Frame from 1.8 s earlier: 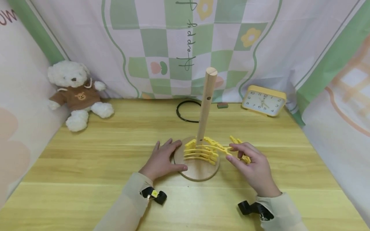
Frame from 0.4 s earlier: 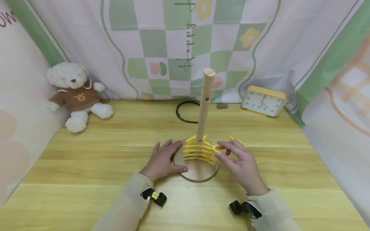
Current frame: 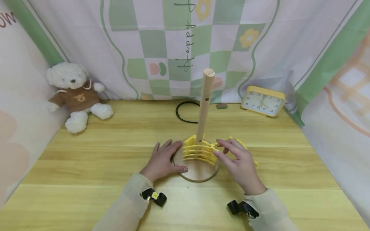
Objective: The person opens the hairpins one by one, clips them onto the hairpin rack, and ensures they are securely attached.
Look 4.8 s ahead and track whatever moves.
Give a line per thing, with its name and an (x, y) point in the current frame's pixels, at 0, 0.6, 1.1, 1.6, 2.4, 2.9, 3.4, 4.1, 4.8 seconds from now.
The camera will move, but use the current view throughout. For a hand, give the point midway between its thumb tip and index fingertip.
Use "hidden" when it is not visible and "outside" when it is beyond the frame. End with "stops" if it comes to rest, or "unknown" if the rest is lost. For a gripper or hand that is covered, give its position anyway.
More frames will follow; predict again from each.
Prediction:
yellow hair clip: (246, 151) (246, 151) (246, 151) (246, 151) (249, 149) (248, 143) (233, 144) (219, 143) (211, 141)
right hand: (223, 147) (235, 147) (243, 152) (253, 156) (263, 159) (266, 152) (253, 156) (239, 155) (233, 149)

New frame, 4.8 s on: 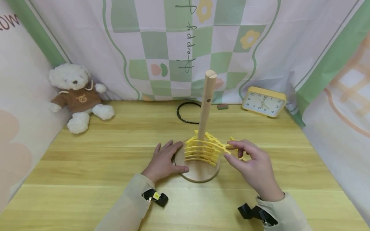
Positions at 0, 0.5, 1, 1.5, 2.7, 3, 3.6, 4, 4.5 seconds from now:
yellow hair clip: (212, 142) (207, 140) stops
right hand: (234, 150) (229, 146) (226, 143) (225, 141) (232, 141) (236, 145) (244, 149) (248, 154) (247, 160)

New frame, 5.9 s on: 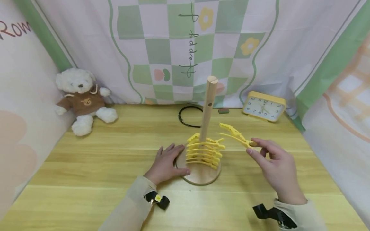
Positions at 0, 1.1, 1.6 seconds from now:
yellow hair clip: (235, 135) (221, 136) (212, 134)
right hand: (256, 145) (242, 142) (236, 139)

